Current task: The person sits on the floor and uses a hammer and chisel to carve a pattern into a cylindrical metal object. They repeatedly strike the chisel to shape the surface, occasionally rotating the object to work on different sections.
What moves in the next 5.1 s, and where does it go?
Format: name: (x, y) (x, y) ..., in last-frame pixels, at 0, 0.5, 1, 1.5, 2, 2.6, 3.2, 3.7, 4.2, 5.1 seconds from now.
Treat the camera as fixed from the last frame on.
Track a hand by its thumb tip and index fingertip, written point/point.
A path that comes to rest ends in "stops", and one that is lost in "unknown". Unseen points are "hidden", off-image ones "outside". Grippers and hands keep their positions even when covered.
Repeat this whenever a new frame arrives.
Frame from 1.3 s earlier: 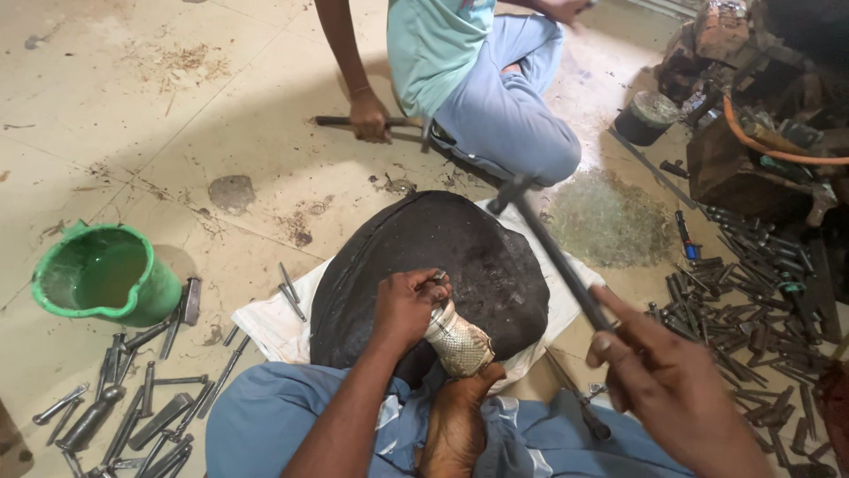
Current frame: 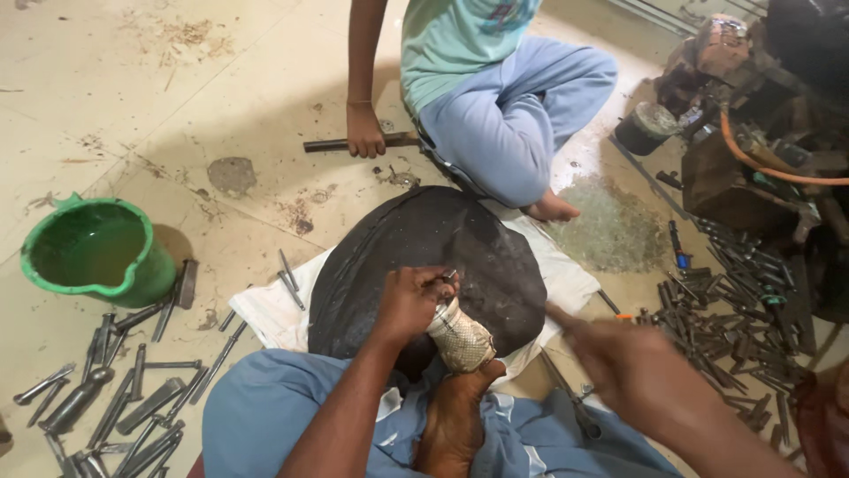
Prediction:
long-handled metal hammer: (541, 303) (530, 254) (492, 306) (474, 323) (510, 280) (513, 285) (559, 347) (590, 364) stops
small steel chisel: (447, 279) (437, 288) (432, 295) (428, 302) (432, 293) (439, 285) (416, 249) (432, 266) hidden hidden
patterned silver metal cylinder: (460, 337) (460, 337) (460, 337) (460, 337) (460, 337) (460, 337) (460, 337) (458, 327) (471, 313) (447, 322)
left hand: (445, 285)/(452, 272) (439, 298)/(447, 288) (434, 303)/(444, 290) (428, 310)/(437, 295) (431, 304)/(440, 288) (440, 295)/(449, 285) (423, 258)/(421, 251) (435, 270)/(430, 265) (445, 260)/(445, 267) (403, 316)/(398, 322)
right hand: (578, 329)/(567, 288) (585, 346)/(579, 304) (573, 385)/(550, 321) (581, 400)/(553, 334) (601, 388)/(585, 317) (577, 366)/(558, 305) (581, 395)/(572, 367) (450, 375)/(471, 324) (480, 336)/(475, 289) (446, 323)/(454, 278)

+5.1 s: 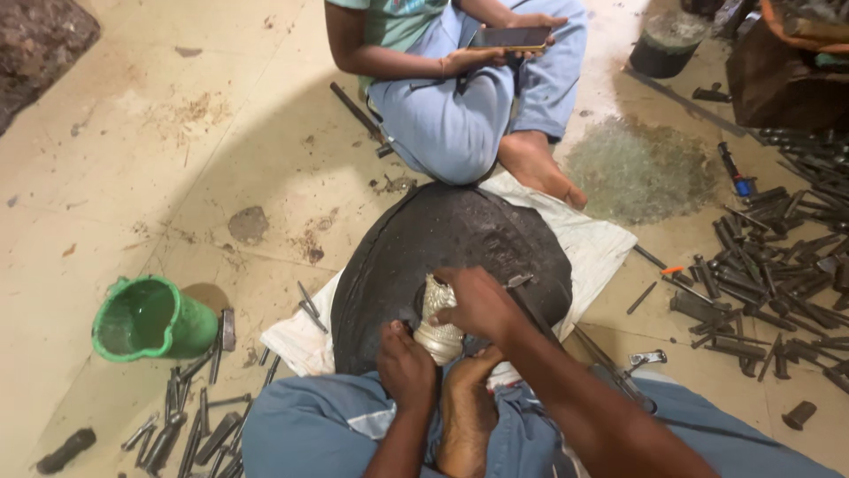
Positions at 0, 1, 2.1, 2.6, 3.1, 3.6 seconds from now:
long-handled metal hammer: (545, 328) (536, 329) (318, 295) (308, 215) (366, 331) (400, 310)
patterned silver metal cylinder: (440, 320) (460, 329) stops
left hand: (401, 323)/(402, 328) (396, 328)/(397, 313) (414, 326)/(413, 317) (413, 322)/(412, 313) (420, 327)/(417, 324) (410, 323)/(409, 318)
right hand: (439, 322)/(442, 274) (559, 368)/(566, 340) (468, 342)/(404, 290) (462, 315)/(391, 260) (513, 349)/(443, 312) (544, 347)/(476, 303)

